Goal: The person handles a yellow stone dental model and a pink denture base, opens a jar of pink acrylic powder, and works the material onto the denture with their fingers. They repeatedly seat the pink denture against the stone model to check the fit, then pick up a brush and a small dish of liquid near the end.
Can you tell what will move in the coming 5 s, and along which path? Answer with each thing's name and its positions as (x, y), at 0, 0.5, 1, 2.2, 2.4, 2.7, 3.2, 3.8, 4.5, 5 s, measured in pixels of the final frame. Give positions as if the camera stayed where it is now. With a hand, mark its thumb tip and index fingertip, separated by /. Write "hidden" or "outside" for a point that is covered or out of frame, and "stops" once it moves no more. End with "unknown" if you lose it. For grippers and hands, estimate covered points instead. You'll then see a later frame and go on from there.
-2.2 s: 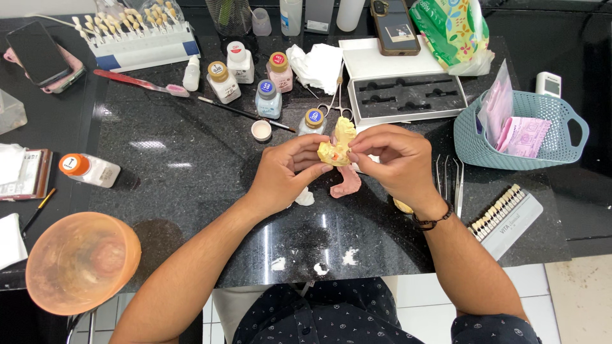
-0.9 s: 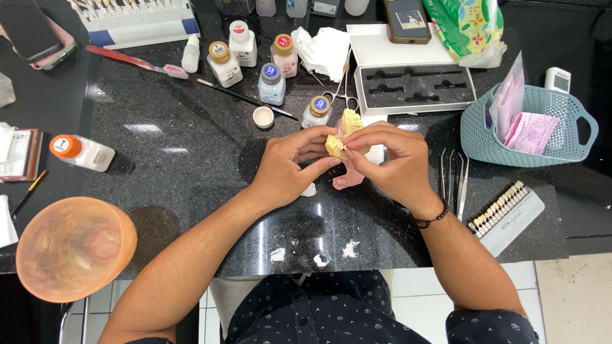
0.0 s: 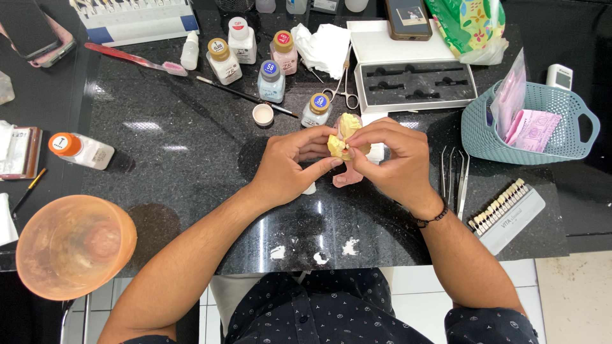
yellow stone dental model: (344, 140) (343, 139) (346, 142) (348, 143) (344, 150) (337, 147) (317, 159) (318, 163) (326, 152) (326, 144)
left hand: (335, 162)/(336, 131) (333, 159)/(334, 129) (334, 159)/(334, 127) (320, 143)/(330, 113) (320, 143)/(333, 118) (317, 134)/(335, 112) (310, 125)/(342, 144) (314, 128)/(334, 136) (316, 127)/(329, 117) (341, 163)/(323, 116)
right hand: (351, 148)/(354, 144) (346, 154)/(350, 140) (339, 158)/(349, 137) (330, 164)/(362, 121) (323, 168)/(353, 140) (332, 162)/(357, 131) (336, 174)/(343, 145) (336, 175)/(336, 154) (344, 146)/(354, 126) (336, 167)/(340, 139)

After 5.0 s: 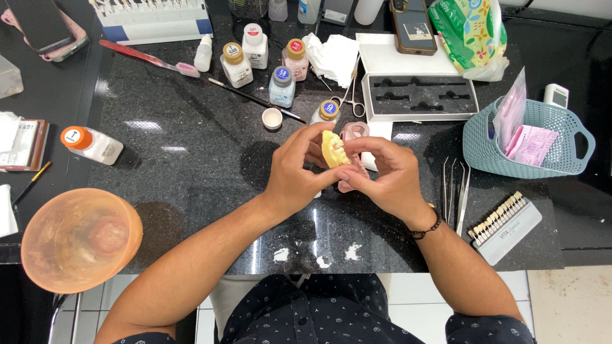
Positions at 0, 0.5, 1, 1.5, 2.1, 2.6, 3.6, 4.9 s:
yellow stone dental model: (334, 151) (336, 154) (338, 155) (337, 155) (348, 144) stops
left hand: (347, 170)/(333, 124) (347, 175)/(337, 130) (350, 177)/(338, 132) (352, 176)/(337, 131) (344, 166)/(331, 127) (329, 150)/(336, 124) (328, 153)/(339, 124) (337, 163)/(340, 139)
right hand: (343, 174)/(347, 146) (341, 177)/(347, 151) (341, 178)/(349, 154) (338, 178)/(349, 153) (348, 165)/(354, 136) (344, 161)/(352, 143) (345, 163)/(353, 151) (342, 161)/(356, 142)

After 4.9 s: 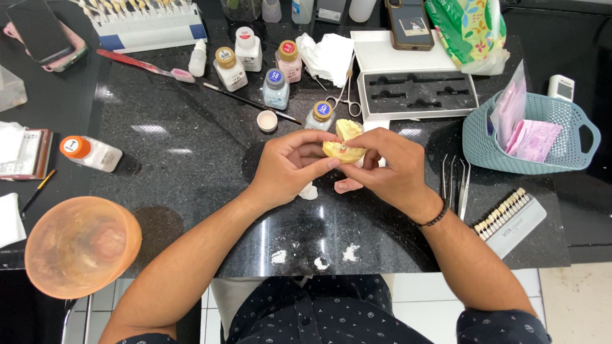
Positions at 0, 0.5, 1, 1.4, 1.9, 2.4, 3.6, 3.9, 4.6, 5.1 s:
yellow stone dental model: (344, 145) (344, 153) (345, 154) (340, 149) (344, 156) (342, 152) (345, 140) (340, 153) (331, 167) (334, 160)
left hand: (332, 163)/(336, 139) (333, 171)/(339, 148) (333, 169)/(338, 146) (330, 166)/(336, 140) (333, 173)/(340, 146) (330, 164)/(335, 138) (331, 163)/(336, 135) (330, 168)/(332, 142) (329, 185)/(329, 164) (326, 164)/(326, 159)
right hand: (338, 161)/(351, 142) (340, 171)/(349, 153) (338, 172)/(351, 152) (351, 160)/(353, 150) (349, 166)/(352, 158) (342, 173)/(353, 150) (344, 163)/(355, 143) (342, 168)/(344, 141) (342, 183)/(334, 160) (339, 183)/(337, 155)

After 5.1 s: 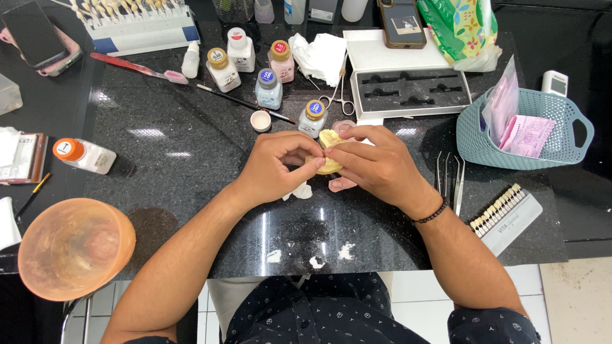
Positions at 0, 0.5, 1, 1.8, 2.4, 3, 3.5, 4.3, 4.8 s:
yellow stone dental model: (328, 158) (328, 158) (323, 163) (324, 164) (326, 154) (331, 144) (330, 153) (328, 148) (323, 127)
left hand: (320, 161)/(320, 157) (320, 166)/(319, 153) (317, 180)/(318, 158) (319, 180)/(320, 156) (324, 173)/(317, 140) (330, 175)/(319, 120) (335, 183)/(323, 116) (326, 165)/(327, 118) (330, 157)/(313, 97)
right hand: (334, 180)/(330, 152) (334, 177)/(331, 151) (332, 184)/(327, 157) (333, 181)/(325, 156) (334, 168)/(335, 145) (340, 157)/(344, 144) (339, 152)/(340, 146) (333, 160)/(346, 136) (341, 153)/(339, 141)

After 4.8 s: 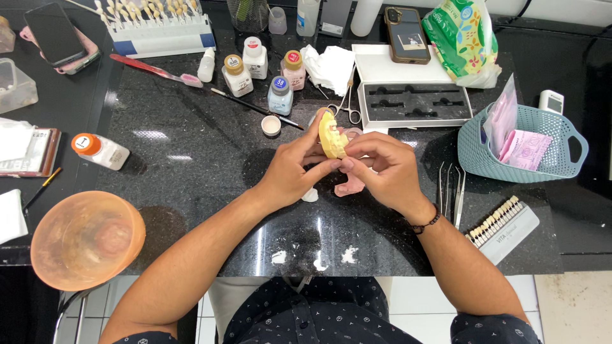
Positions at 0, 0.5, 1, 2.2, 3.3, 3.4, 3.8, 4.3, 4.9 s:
yellow stone dental model: (331, 137) (290, 114) (274, 107) (262, 100) (228, 83) (229, 82) (217, 78) (241, 77) (242, 80)
pink denture base: (351, 183) (351, 183) (336, 167) (318, 152) hidden hidden (322, 149) stops
long black-handled brush: (257, 109) (257, 109) (257, 109) (257, 109) hidden hidden hidden (214, 151) (137, 195)
left hand: (336, 165)/(322, 108) (278, 122)/(283, 82) (259, 112)/(267, 76) (250, 104)/(250, 70) (234, 88)/(200, 60) (234, 87)/(199, 59) (217, 82)/(189, 61) (242, 78)/(218, 65) (246, 81)/(219, 66)
right hand: (347, 161)/(346, 150) (345, 166)/(362, 164) (336, 188)/(338, 177) (326, 186)/(323, 164) (294, 116)/(293, 116) (293, 116)/(290, 114) (289, 87)/(295, 83) (172, 165)/(174, 166) (102, 223)/(124, 208)

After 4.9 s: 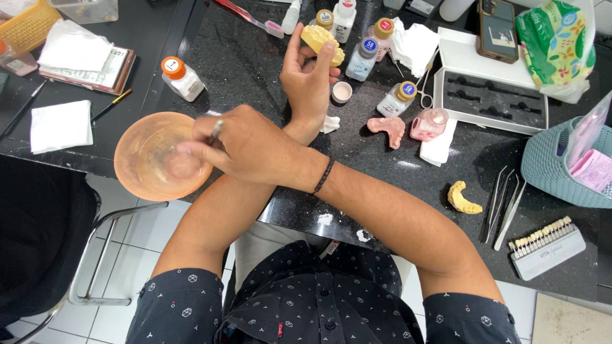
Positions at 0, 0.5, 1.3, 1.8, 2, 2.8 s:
long black-handled brush: (214, 134) (220, 169) (523, 81) (519, 196) (494, 179) (528, 195)
right hand: (184, 152)/(202, 144) (202, 172)/(200, 162) (608, 88)/(532, 91) (529, 191)/(511, 185) (500, 176)/(489, 166) (512, 195)/(515, 183)

